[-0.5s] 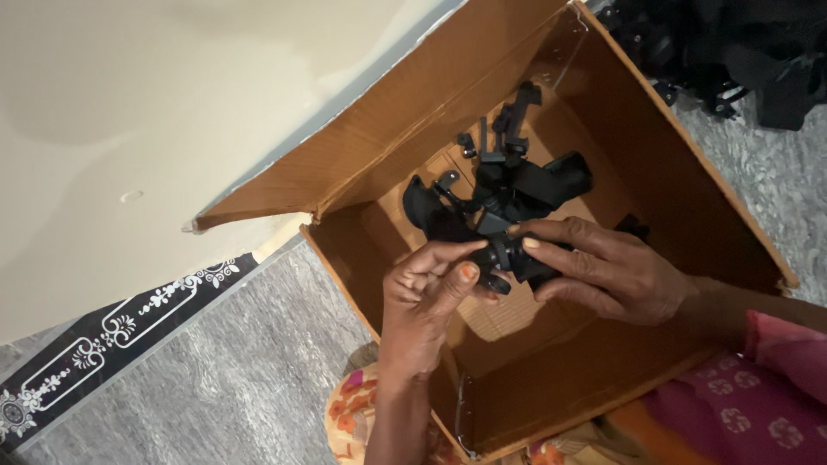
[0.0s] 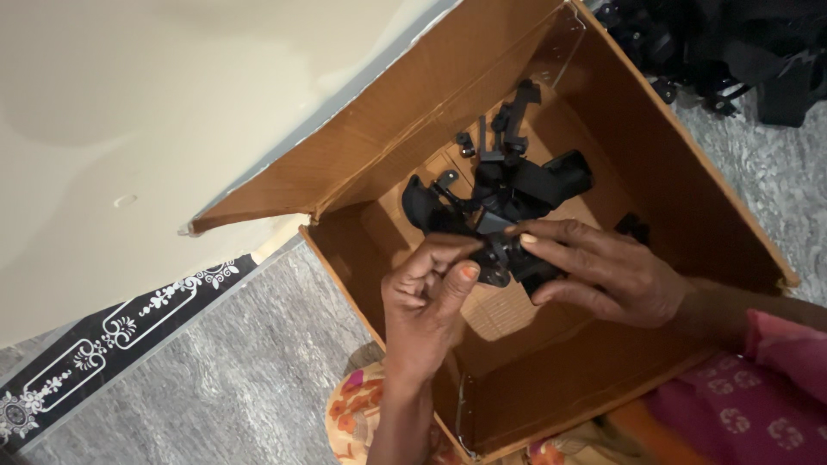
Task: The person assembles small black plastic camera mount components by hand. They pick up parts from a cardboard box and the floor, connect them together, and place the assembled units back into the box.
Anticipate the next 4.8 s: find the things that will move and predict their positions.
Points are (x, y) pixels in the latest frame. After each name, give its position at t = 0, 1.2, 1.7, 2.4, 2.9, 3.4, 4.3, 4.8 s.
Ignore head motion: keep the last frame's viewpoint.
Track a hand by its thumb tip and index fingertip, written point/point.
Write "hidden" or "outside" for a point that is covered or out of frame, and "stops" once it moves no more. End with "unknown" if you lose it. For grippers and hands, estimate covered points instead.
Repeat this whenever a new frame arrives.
black plastic camera mount assembly: (512, 260) (512, 259) (509, 258) (507, 263) (506, 264) (513, 266) (546, 268) (505, 280)
left hand: (475, 265)/(479, 251) (470, 268)/(479, 242) (486, 270)/(485, 258) (477, 272)/(480, 280) (474, 268)/(480, 279) (476, 259)/(488, 248) (515, 292)/(518, 274) (489, 264)/(503, 250)
right hand: (543, 308)/(525, 239) (538, 309)/(517, 240) (540, 310)/(518, 245) (536, 316)/(522, 273) (540, 305)/(521, 272) (540, 313)/(524, 242) (567, 255)/(526, 242) (521, 283)/(505, 286)

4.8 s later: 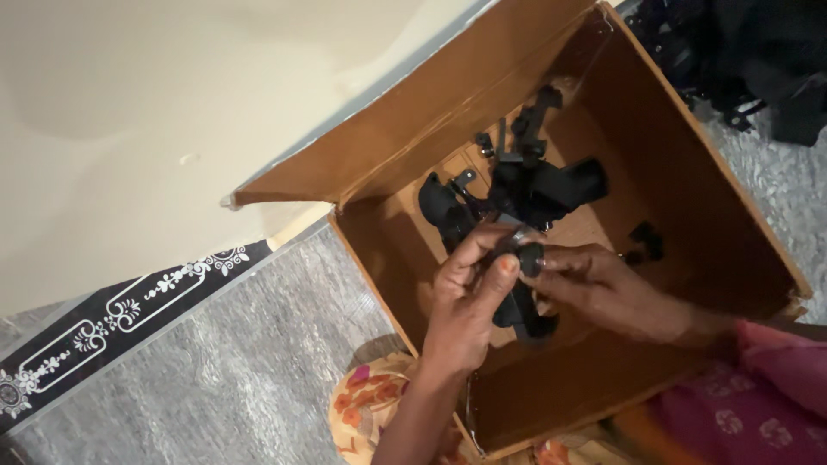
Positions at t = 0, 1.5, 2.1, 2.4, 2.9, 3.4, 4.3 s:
black plastic camera mount assembly: (519, 279) (511, 295) (512, 293) (518, 288) (516, 290) (511, 289) (502, 261)
left hand: (510, 261)/(522, 249) (432, 270)/(505, 201) (422, 258)/(489, 189) (418, 250)/(491, 192) (417, 239)/(489, 190) (438, 250)/(491, 192) (458, 258)/(447, 169)
right hand: (532, 284)/(515, 287) (558, 285)/(531, 260) (553, 283)/(529, 249) (561, 273)/(538, 242) (557, 283)/(533, 247) (544, 286)/(518, 258) (509, 252)/(497, 211)

